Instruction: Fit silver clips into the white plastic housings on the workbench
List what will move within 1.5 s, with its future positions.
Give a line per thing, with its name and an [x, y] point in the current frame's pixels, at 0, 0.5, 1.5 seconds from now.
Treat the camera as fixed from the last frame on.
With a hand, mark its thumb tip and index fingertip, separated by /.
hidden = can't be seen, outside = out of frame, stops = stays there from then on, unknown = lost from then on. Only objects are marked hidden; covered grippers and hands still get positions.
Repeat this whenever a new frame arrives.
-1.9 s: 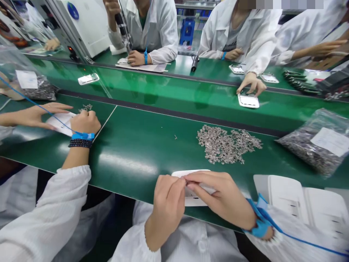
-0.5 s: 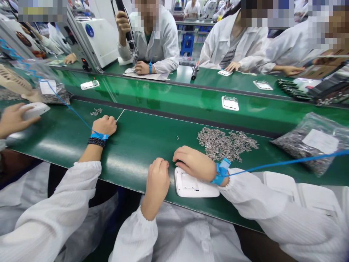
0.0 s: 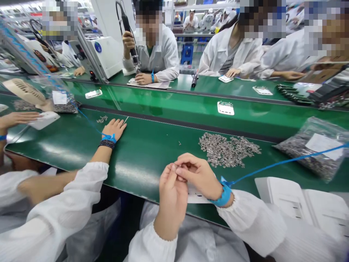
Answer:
small silver clips: [176, 167] [178, 172] [182, 181]
left hand: [181, 167]/[180, 169] [185, 180]/[185, 175] [186, 177]/[184, 180]
right hand: [176, 169]/[175, 167] [197, 172]/[195, 172] [193, 178]/[193, 175]

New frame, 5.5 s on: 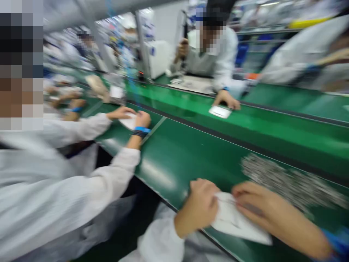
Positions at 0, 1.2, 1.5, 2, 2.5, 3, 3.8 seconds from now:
white plastic housing: [236, 218] [231, 214] [232, 209] [230, 209] [232, 208] [232, 208] [242, 209]
left hand: [216, 196]/[219, 194] [222, 195]/[223, 195] [224, 195]/[224, 196] [223, 196]/[222, 196] [221, 196]/[222, 196] [221, 196]/[223, 198] [218, 195]/[219, 194]
right hand: [236, 204]/[236, 207] [225, 197]/[234, 203] [231, 201]/[234, 208] [231, 200]/[234, 207] [236, 211]/[230, 203] [232, 209]/[228, 204] [225, 228]/[223, 215]

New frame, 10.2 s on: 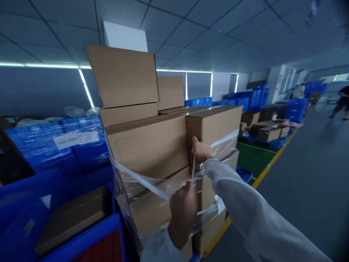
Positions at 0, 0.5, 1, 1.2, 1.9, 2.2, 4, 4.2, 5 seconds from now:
clear plastic stretch wrap: [187, 188] [184, 190] [190, 183] [192, 174] [213, 163] [205, 154] [218, 158] [213, 165] [214, 156]
left hand: [191, 187]/[192, 191] [185, 200]/[187, 206] [190, 183]/[187, 188] [190, 179]/[187, 185] [219, 160]/[217, 163] [214, 152]/[209, 155] unknown
right hand: [193, 146]/[194, 142] [193, 148]/[195, 144] [211, 162]/[212, 156] [208, 159]/[206, 156] [223, 155]/[222, 154] [216, 149]/[218, 143] [231, 149]/[230, 151] [227, 149]/[229, 150] [228, 144]/[227, 142]

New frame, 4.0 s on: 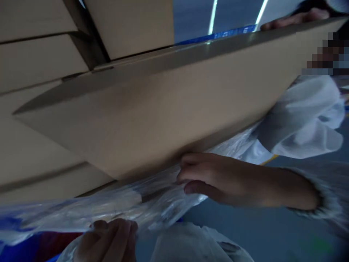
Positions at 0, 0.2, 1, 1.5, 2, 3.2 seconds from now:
clear plastic stretch wrap: [153, 200] [151, 204] [163, 205] [165, 172] [198, 176] [234, 150]
right hand: [186, 192]/[187, 193] [179, 187]/[186, 189] [178, 186]/[180, 178] [181, 155]/[183, 160] [219, 190]/[208, 165] [271, 106]/[274, 120]

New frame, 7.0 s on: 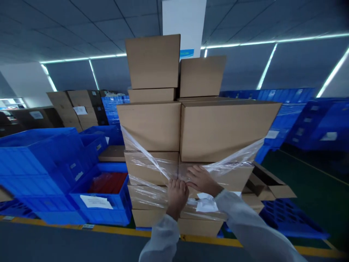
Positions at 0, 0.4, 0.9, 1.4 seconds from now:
clear plastic stretch wrap: [184, 179] [187, 179] [190, 176] [188, 166]
left hand: [185, 186]/[184, 187] [189, 181]/[183, 181] [183, 175]/[180, 178] [185, 168]/[183, 172]
right hand: [186, 183]/[190, 176] [188, 185]/[192, 182] [194, 180]/[195, 180] [191, 170]/[191, 165]

